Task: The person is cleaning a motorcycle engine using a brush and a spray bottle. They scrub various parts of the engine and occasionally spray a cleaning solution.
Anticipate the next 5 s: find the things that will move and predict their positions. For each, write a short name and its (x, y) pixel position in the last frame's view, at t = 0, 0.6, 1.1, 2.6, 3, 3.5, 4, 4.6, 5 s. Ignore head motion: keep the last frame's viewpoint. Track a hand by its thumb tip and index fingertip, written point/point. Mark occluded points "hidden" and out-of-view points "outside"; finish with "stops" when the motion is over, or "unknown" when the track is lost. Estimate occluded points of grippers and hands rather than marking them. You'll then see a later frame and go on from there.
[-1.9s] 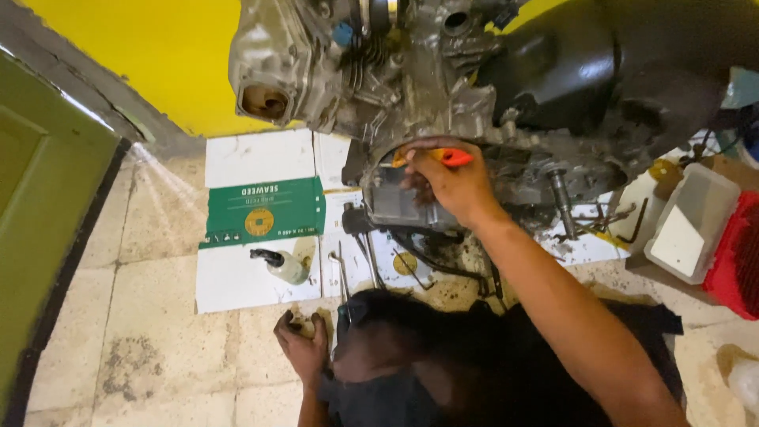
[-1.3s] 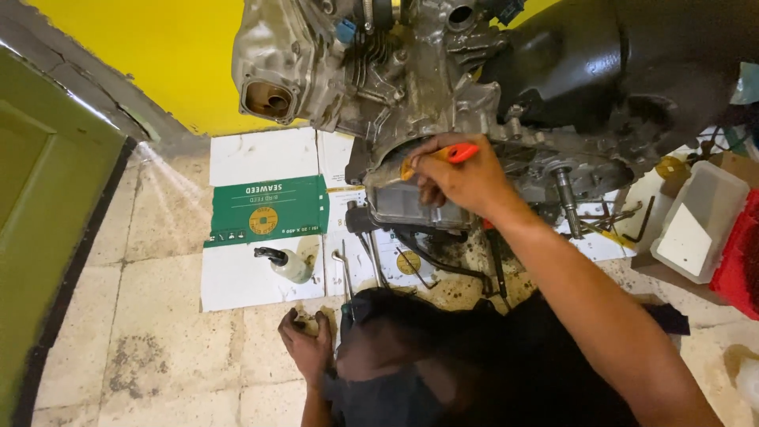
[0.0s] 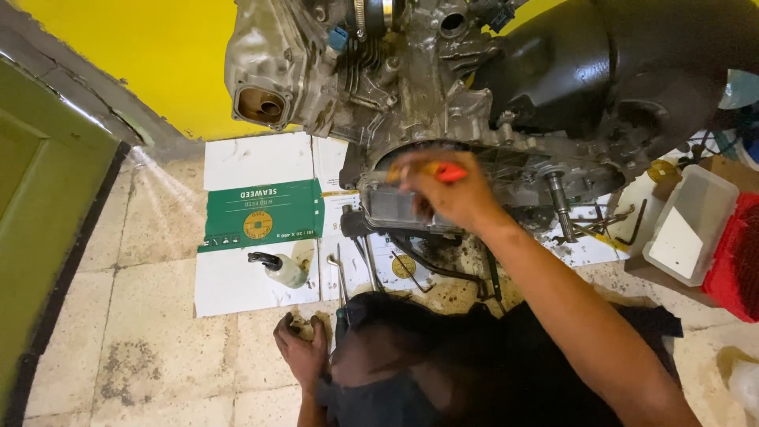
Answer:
paintbrush with orange handle: (417, 173) (397, 206) (425, 214) (477, 233) (473, 239) (473, 225) (491, 222) (493, 243) (491, 239)
bent black hose: hidden hidden hidden hidden hidden hidden hidden (403, 248) (386, 254)
left hand: (316, 321)/(286, 316) (315, 320)/(286, 315) (314, 321)/(285, 315) (367, 238)/(365, 229) (369, 238)/(375, 233) (409, 241)/(410, 241) (424, 240)/(424, 244) (393, 244)/(392, 246) (362, 217)/(360, 219)
right hand: (406, 175)/(396, 166) (390, 208)/(384, 208) (417, 221)/(416, 205) (444, 231)/(447, 213) (464, 250)/(463, 240) (453, 228)/(454, 222) (482, 227)/(483, 224) (478, 245)/(476, 230) (477, 245)/(477, 231)

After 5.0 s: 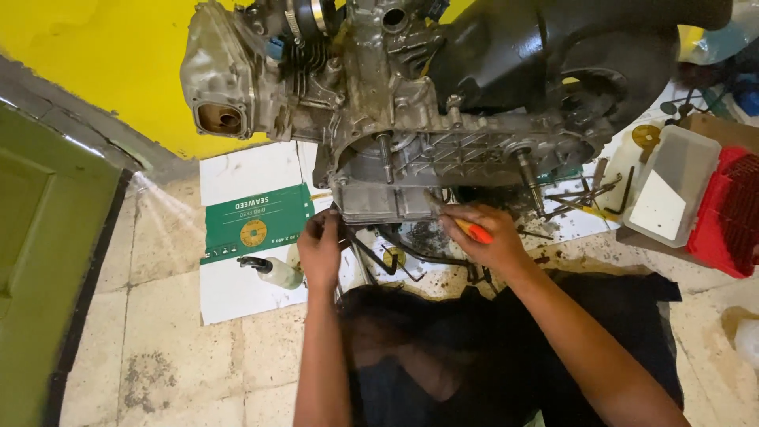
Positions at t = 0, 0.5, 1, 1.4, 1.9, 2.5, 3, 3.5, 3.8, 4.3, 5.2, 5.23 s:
paintbrush with orange handle: (458, 221) (463, 218) (472, 209) (416, 234) (471, 215) (441, 208) (461, 195) (460, 191) (473, 193) (460, 186) (474, 206) (479, 211)
bent black hose: (361, 246) (334, 248) (385, 252) (381, 230) (367, 204) (371, 207) (379, 202) stops
left hand: (333, 212)/(333, 215) (282, 224)/(293, 218) (343, 207)/(361, 200) (344, 183)/(363, 173) (306, 202)/(301, 201) (354, 218)/(356, 210) (352, 211)/(357, 207) (351, 212)/(356, 208) (340, 211)/(347, 206) (392, 214)/(400, 201) (389, 223)/(397, 207) (390, 223)/(396, 206)
right hand: (445, 228)/(443, 215) (454, 227)/(450, 216) (450, 216)/(456, 199) (398, 243)/(398, 233) (451, 229)/(460, 225) (424, 215)/(427, 208) (447, 201)/(453, 193) (445, 197)/(448, 204) (450, 204)/(460, 196) (443, 193)/(447, 190) (452, 210)/(455, 198) (459, 221)/(462, 208)

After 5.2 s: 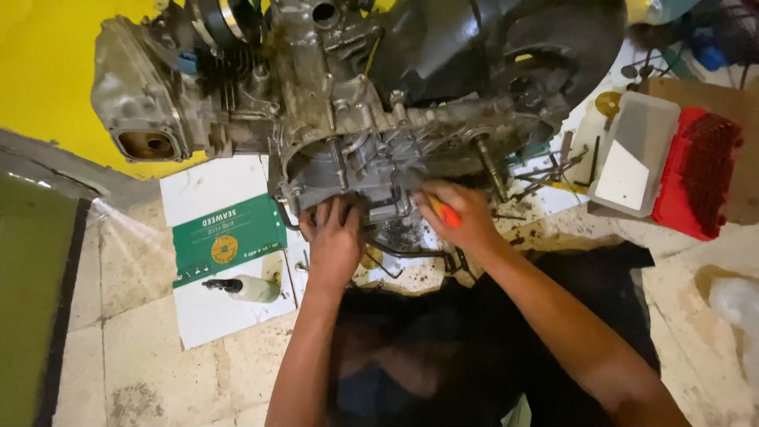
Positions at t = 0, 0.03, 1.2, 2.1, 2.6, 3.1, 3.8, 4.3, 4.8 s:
paintbrush with orange handle: (434, 203) (440, 207) (436, 242) (436, 242) (436, 242) (436, 242) (436, 242) (436, 242) hidden
spray bottle with black nozzle: (250, 288) (250, 288) (248, 287) (415, 247) (389, 249) (414, 217) (430, 205) (429, 209) (411, 241)
bent black hose: (344, 211) (344, 211) (344, 212) (344, 212) (338, 202) (364, 190) (374, 192) (380, 205) (335, 194)
left hand: (355, 228)/(360, 210) (355, 228)/(359, 209) (275, 285)/(263, 296) (302, 241)/(282, 237) (319, 190)/(306, 178) (345, 179)/(332, 159) (357, 176)/(339, 148) (312, 183)/(307, 156) (297, 205)/(279, 199)
right hand: (416, 208)/(418, 194) (425, 217)/(426, 204) (503, 242)/(500, 221) (381, 229)/(371, 179) (345, 222)/(330, 178) (352, 174)/(338, 138) (354, 172)/(345, 143) (367, 170)/(354, 144) (341, 200)/(327, 173)

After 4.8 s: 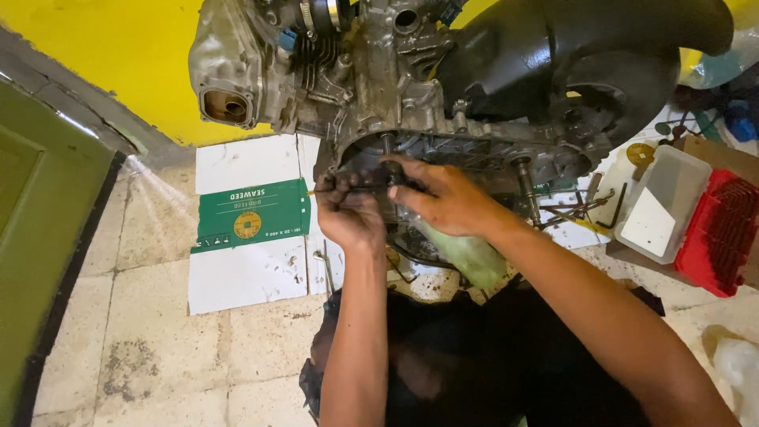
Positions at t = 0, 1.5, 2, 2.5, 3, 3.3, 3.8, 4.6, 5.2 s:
spray bottle with black nozzle: (454, 241) (462, 247) (458, 252) (460, 247) (468, 243) (463, 243) (479, 241) (459, 241) (483, 250)
left hand: (340, 192)/(325, 182) (361, 214)/(354, 208) (359, 208)/(356, 207) (363, 204)/(356, 201) (348, 199)/(354, 197) (348, 208)/(349, 202) (344, 205)/(351, 197) (347, 206)/(347, 206) (342, 202)/(344, 194)
right hand: (397, 189)/(384, 164) (423, 213)/(418, 188) (411, 216)/(403, 189) (417, 208)/(413, 183) (427, 201)/(430, 191) (415, 201)/(415, 195) (427, 204)/(428, 197) (417, 201)/(420, 191) (438, 216)/(439, 212)

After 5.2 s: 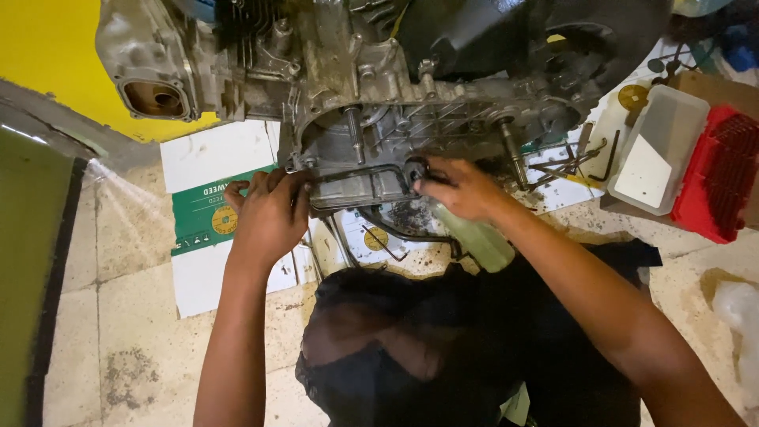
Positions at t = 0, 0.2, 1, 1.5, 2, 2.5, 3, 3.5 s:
paintbrush with orange handle: hidden hidden (476, 205) (476, 205) (473, 199) (488, 200) (432, 179) (414, 164)
spray bottle with black nozzle: (467, 227) (479, 217) (556, 178) (544, 178) (534, 172) stops
bent black hose: (339, 176) (344, 178) (360, 196) (354, 189) (345, 187) (346, 190) (344, 184) (348, 182)
left hand: (308, 192)/(310, 182) (309, 190)/(315, 180) (328, 195)/(331, 193) (317, 191)/(321, 191) (312, 191)/(319, 188) (316, 193)/(324, 203) (312, 195)/(316, 199) (320, 195)/(332, 194)
right hand: (417, 193)/(419, 188) (452, 187)/(462, 182) (522, 172)/(535, 166) (514, 196)/(567, 161) (473, 223)/(480, 228) (475, 221)/(486, 211) (420, 195)/(424, 179) (407, 174)/(399, 167)

